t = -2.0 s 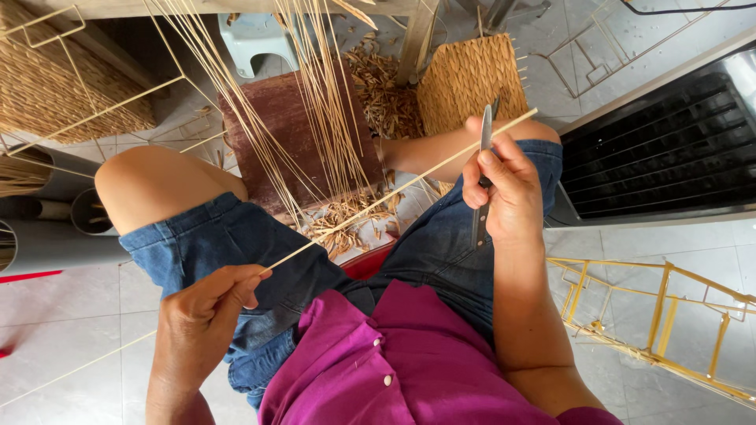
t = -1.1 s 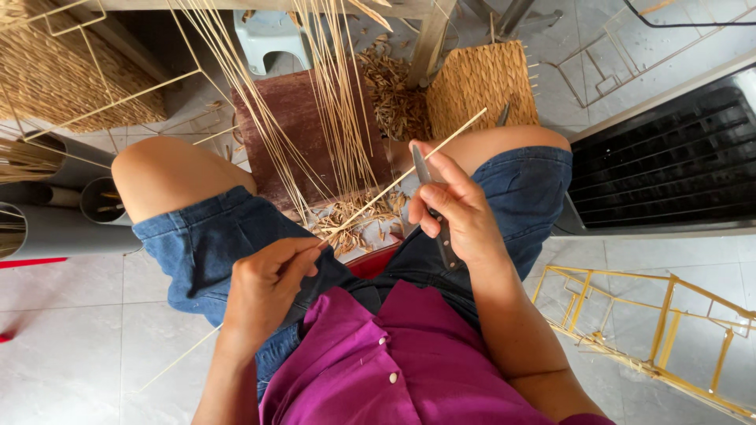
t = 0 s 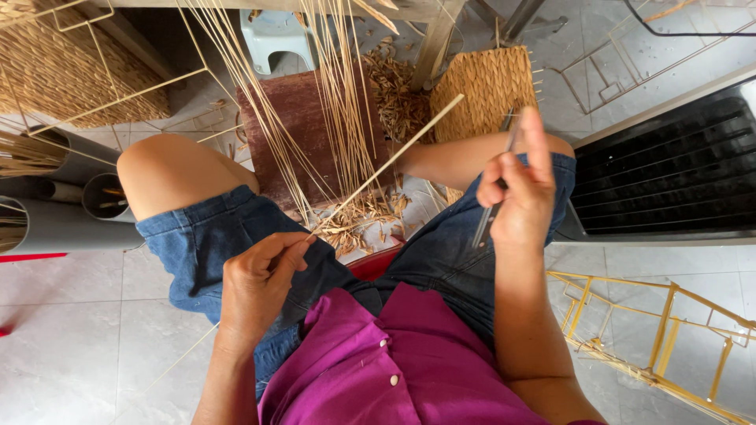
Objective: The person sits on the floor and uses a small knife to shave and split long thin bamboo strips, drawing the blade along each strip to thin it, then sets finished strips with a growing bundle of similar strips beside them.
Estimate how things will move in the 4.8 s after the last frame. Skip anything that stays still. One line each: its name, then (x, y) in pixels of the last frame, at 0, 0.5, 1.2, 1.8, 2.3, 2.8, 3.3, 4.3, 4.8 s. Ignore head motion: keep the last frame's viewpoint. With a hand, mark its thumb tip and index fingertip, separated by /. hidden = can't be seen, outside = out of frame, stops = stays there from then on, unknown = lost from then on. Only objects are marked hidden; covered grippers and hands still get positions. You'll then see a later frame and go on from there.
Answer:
small black-handled knife: (499, 183) (397, 238) (445, 231) (461, 205) (419, 244) (437, 220) (443, 227) (415, 262) (403, 273)
long thin bamboo strip: (307, 238) (332, 240) (319, 233) (320, 258) (322, 252) (317, 257) (294, 277) (328, 277) (333, 279)
left hand: (304, 245)/(307, 236) (329, 250)/(333, 239) (312, 243)/(316, 234) (315, 264)/(321, 254) (325, 255)/(327, 245) (313, 265)/(318, 253) (326, 266)/(329, 246) (358, 260)/(364, 250) (364, 265)/(372, 255)
right hand: (503, 155)/(530, 111) (384, 223)/(365, 199) (429, 198)/(415, 161) (459, 184)/(444, 163) (410, 225)/(395, 190) (433, 199)/(415, 177) (440, 209)/(422, 182) (412, 248)/(396, 213) (399, 259)/(376, 249)

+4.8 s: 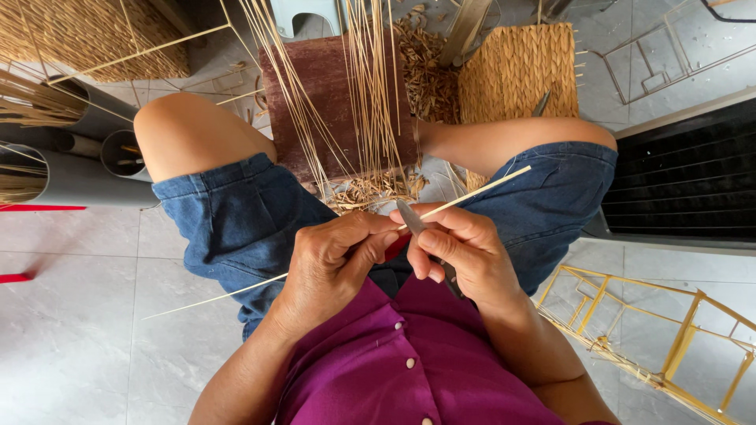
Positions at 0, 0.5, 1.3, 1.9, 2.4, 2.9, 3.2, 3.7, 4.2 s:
small black-handled knife: (429, 248) (441, 240) (550, 184) (437, 229) (445, 224) (473, 206) (488, 196) (466, 210) (437, 232)
long thin bamboo strip: (348, 248) (344, 250) (321, 257) (336, 250) (341, 251) (331, 257) (331, 255) (320, 255) (303, 270)
left hand: (386, 234)/(396, 224) (389, 235)/(394, 227) (373, 229)/(378, 227) (374, 229)/(377, 223) (373, 234)/(377, 228) (371, 239)/(373, 233) (368, 239)/(372, 235) (350, 235)/(356, 222) (398, 214)/(401, 202)
right hand: (426, 232)/(400, 219) (434, 220)/(409, 208) (561, 158)/(550, 124) (430, 213)/(408, 192) (439, 202)/(414, 191) (471, 182)/(447, 168) (494, 176)/(475, 163) (468, 189)/(451, 153) (431, 218)/(417, 180)

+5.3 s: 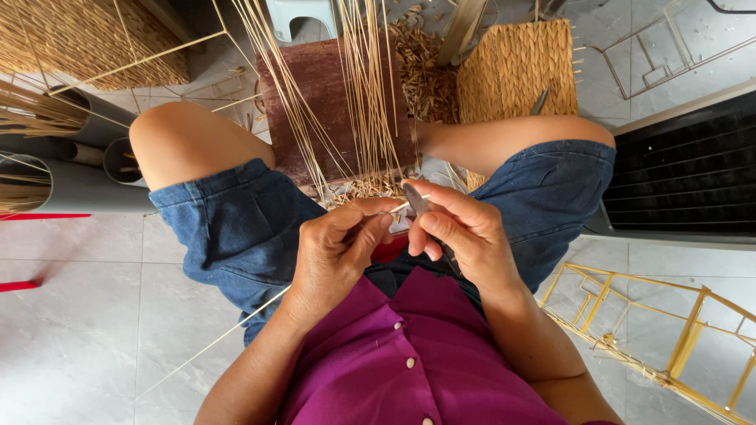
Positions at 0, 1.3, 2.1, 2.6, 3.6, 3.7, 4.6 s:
small black-handled knife: (432, 229) (534, 176) (484, 189) (427, 213) (395, 187) (394, 186) (434, 95)
long thin bamboo strip: (295, 283) (303, 256) (314, 253) (180, 229) (334, 22) outside hidden
left hand: (387, 219)/(396, 202) (347, 227)/(353, 225) (357, 232)/(360, 228) (370, 213)/(359, 211) (343, 13)/(351, 13) outside outside
right hand: (426, 216)/(412, 180) (550, 142)/(537, 113) (484, 159)/(467, 143) (401, 217)/(408, 210) (372, 169)/(368, 175) (373, 177)/(369, 182) (415, 96)/(412, 87)

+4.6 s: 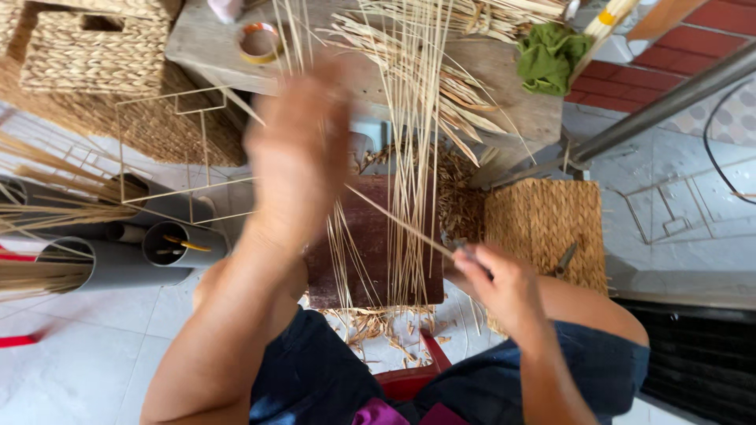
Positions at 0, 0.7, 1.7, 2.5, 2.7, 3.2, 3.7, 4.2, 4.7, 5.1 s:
small black-handled knife: (484, 269) (549, 260) (514, 280) (506, 293) (504, 293) (499, 295) (504, 301) (517, 302) stops
long thin bamboo strip: (337, 178) (404, 222) (389, 230) (395, 236) (396, 235) (394, 232) (379, 203) (368, 220) stops
left hand: (338, 112)/(340, 95) (479, 214)/(506, 204) (490, 226)/(517, 200) (488, 238)/(520, 212) (491, 239)/(519, 213) (481, 241)/(511, 219) (483, 238)/(503, 223) (479, 244)/(493, 232) (478, 245)/(495, 236) (484, 246)/(498, 237)
right hand: (465, 265)/(463, 255) (567, 246)/(581, 192) (543, 262)/(550, 206) (535, 267)/(529, 220) (532, 266)/(525, 219) (523, 273)/(518, 228) (527, 276)/(512, 230) (531, 274)/(506, 236) (533, 272)/(503, 240) (539, 274)/(505, 237)

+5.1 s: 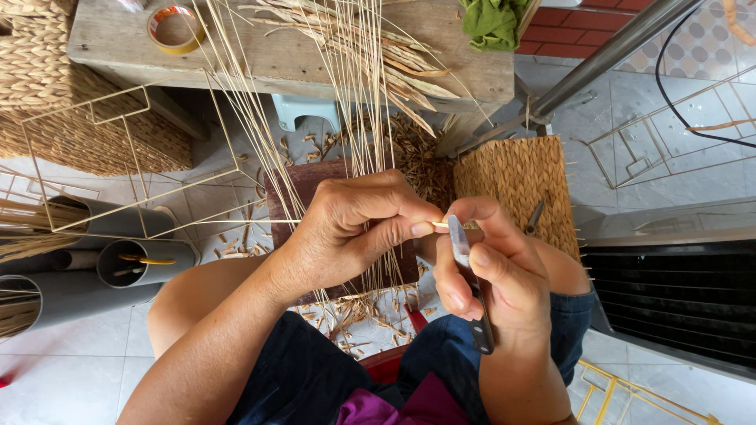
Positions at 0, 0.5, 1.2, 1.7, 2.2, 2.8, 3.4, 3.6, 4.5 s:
small black-handled knife: (470, 283) (469, 280) (451, 262) (444, 255) (413, 269) (421, 250) (431, 247) (439, 237) (534, 217)
long thin bamboo strip: (301, 221) (307, 227) (320, 226) (338, 217) (333, 228) (355, 209) (373, 193) (375, 193) (347, 156)
left hand: (427, 229)/(441, 217) (430, 228)/(443, 214) (423, 212)/(430, 207) (409, 208)/(419, 192) (413, 194)/(415, 181) (417, 162)/(414, 140) (403, 178)/(400, 165) (401, 178)/(399, 172) (249, 140)/(247, 138)
right hand: (487, 250)/(451, 215) (485, 245)/(452, 203) (456, 225)/(441, 199) (449, 219)/(429, 193) (404, 215)/(391, 219) (416, 198)/(401, 189) (433, 192)/(414, 181) (446, 188)/(421, 174) (562, 171)/(538, 147)

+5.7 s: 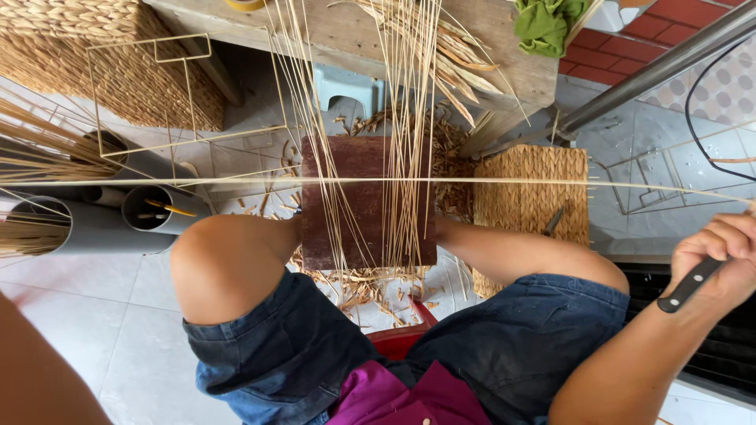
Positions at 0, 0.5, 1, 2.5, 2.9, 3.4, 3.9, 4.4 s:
small black-handled knife: (712, 263) hidden hidden (428, 300) (426, 297) (427, 302) (424, 300) (410, 328)
long thin bamboo strip: hidden hidden hidden hidden hidden (338, 177) (358, 179) (361, 292)
left hand: (10, 239)/(20, 233) (36, 318)/(40, 317) (130, 345)/(124, 349) (347, 195)/(338, 202) (349, 192)/(340, 199) (350, 186)/(342, 192) (361, 190)/(363, 186) (346, 340)/(351, 332)

